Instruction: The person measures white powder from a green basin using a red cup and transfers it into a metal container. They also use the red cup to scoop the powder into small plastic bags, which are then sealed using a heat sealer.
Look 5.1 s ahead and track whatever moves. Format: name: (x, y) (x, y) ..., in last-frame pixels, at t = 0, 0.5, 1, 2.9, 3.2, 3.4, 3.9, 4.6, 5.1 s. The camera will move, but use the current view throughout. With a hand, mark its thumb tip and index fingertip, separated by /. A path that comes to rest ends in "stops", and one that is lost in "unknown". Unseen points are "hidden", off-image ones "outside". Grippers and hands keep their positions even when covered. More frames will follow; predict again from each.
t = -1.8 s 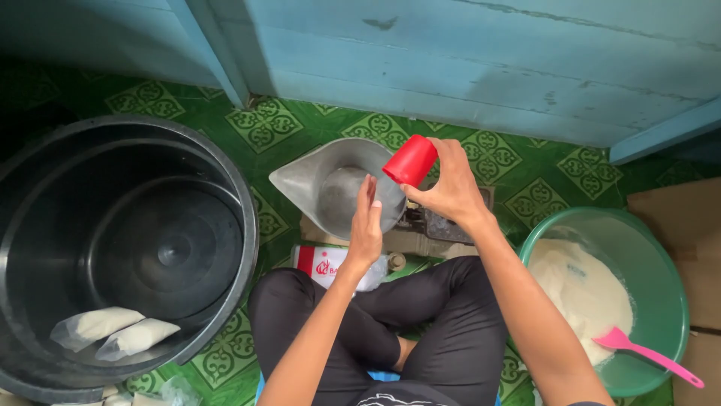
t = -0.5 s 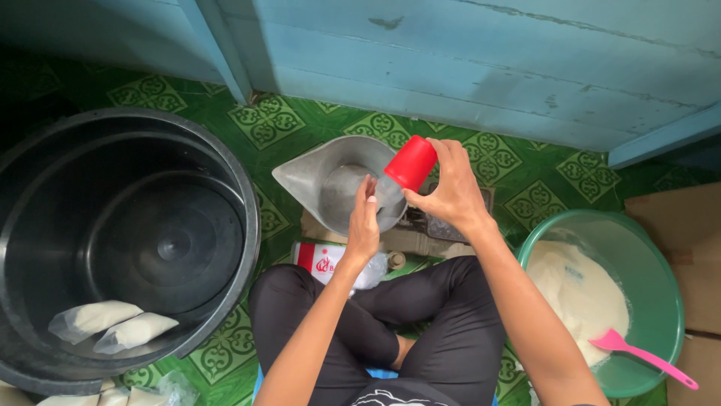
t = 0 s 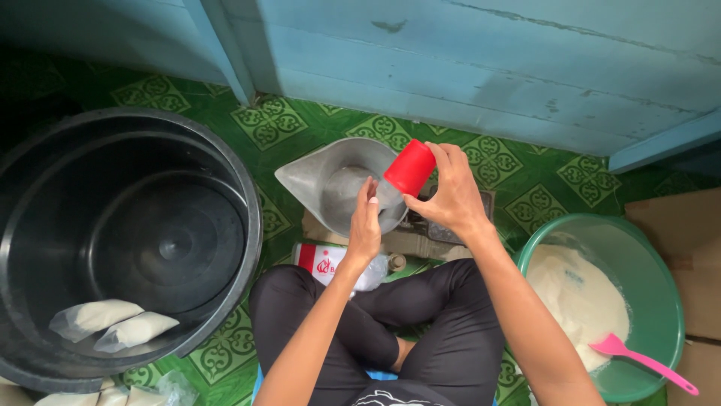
red plastic cup: (411, 168) (423, 168) (467, 204) (549, 299) (543, 301) stops
small clear plastic bag of white powder: (386, 196) (389, 194) (388, 195) (388, 195) (388, 195) (388, 195) (383, 193) (389, 192) (392, 210)
left hand: (373, 200)/(370, 178) (375, 202)/(372, 179) (364, 218)/(367, 198) unknown
right hand: (408, 199)/(427, 145) (418, 187)/(444, 156) (483, 208)/(489, 195) (566, 288)/(577, 280) (511, 234)/(514, 223) (460, 206)/(463, 190) (407, 182)/(406, 178) (401, 179)/(399, 178) (409, 194)/(408, 187)

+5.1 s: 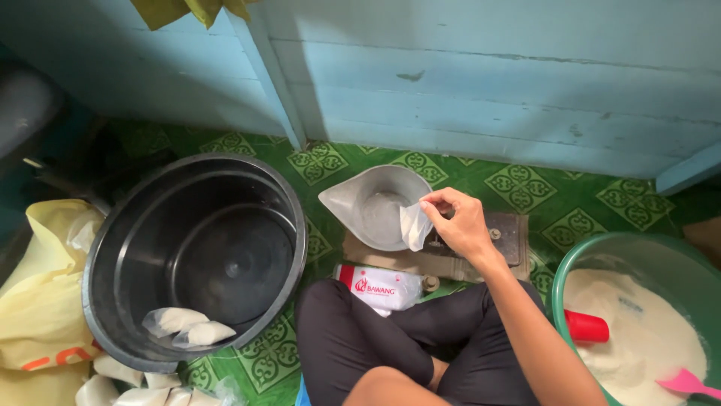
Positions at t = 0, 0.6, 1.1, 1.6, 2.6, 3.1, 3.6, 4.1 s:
small clear plastic bag of white powder: (413, 226) (425, 228) (426, 227) (427, 228) (425, 276) (411, 269) (414, 277) (414, 279)
right hand: (423, 207)/(422, 201) (432, 210)/(432, 205) (434, 210)/(434, 205) (439, 209)/(439, 203) (440, 244)/(435, 243) (438, 260)/(430, 234) (437, 271)/(425, 251) (417, 270)/(415, 250)

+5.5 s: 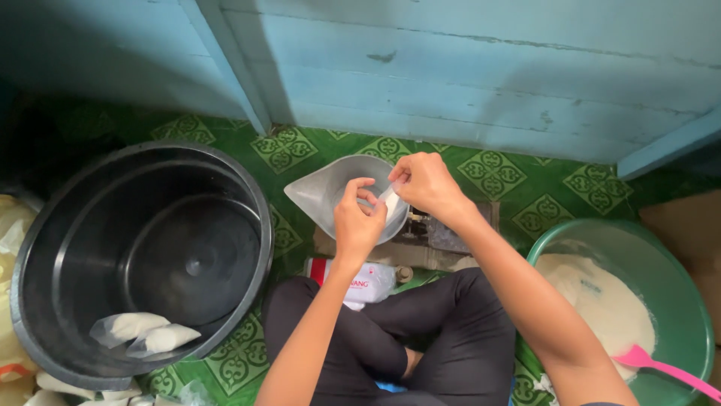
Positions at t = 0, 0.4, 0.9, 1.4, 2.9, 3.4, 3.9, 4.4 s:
left hand: (381, 205)/(373, 185) (379, 199)/(380, 186) (387, 203)/(384, 191) (389, 203)/(385, 189) (388, 201)/(383, 186) (389, 205)/(386, 186) (384, 200)/(376, 183) (417, 248)/(414, 237)
right hand: (400, 185)/(393, 182) (398, 192)/(394, 190) (399, 200)/(401, 189) (402, 197)/(404, 183) (397, 198)/(396, 189) (400, 194)/(398, 183) (401, 204)/(408, 173) (425, 204)/(439, 182)

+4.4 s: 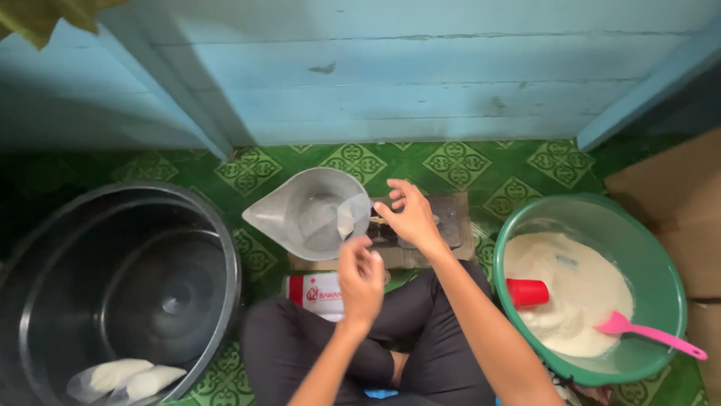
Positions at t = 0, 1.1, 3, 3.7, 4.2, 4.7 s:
red plastic cup: (526, 293) (537, 287) (561, 276) (570, 265) (491, 223) (397, 198)
left hand: (375, 255)/(370, 244) (392, 374)/(395, 346) unknown
right hand: (378, 209)/(391, 185) (518, 291)/(551, 285) (561, 278)/(565, 278) (573, 263)/(574, 264) (498, 222)/(494, 216) (402, 199)/(412, 188)

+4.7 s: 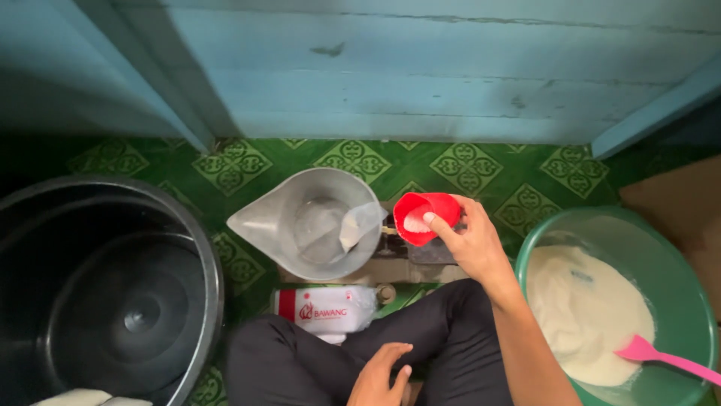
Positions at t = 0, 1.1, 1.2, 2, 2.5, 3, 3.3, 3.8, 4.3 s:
red plastic cup: (426, 217) (391, 190) (389, 190) (378, 189) (376, 190) (374, 191) (372, 190) (370, 192) (376, 189)
left hand: (406, 364)/(412, 347) (372, 229)/(354, 208) (372, 230)/(354, 208) (403, 296)/(408, 281) (405, 350)/(393, 358) stops
right hand: (429, 217)/(437, 202) (378, 209)/(410, 165) (376, 210)/(407, 165) (377, 219)/(391, 162) (375, 221)/(387, 164) (373, 223)/(385, 165) (374, 222)/(383, 163) (371, 225)/(378, 164) (376, 218)/(389, 162)

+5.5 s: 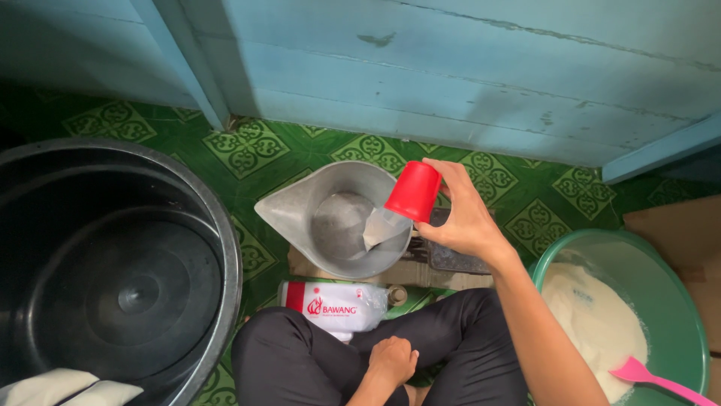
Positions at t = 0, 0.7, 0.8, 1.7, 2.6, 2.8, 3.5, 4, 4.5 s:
right hand: (415, 224)/(423, 162) (412, 223)/(420, 162) (412, 223)/(421, 161) (412, 222)/(434, 162) (405, 215)/(445, 174) (404, 214)/(447, 175) (404, 216)/(449, 176) (396, 222)/(442, 177) (393, 224)/(439, 177)

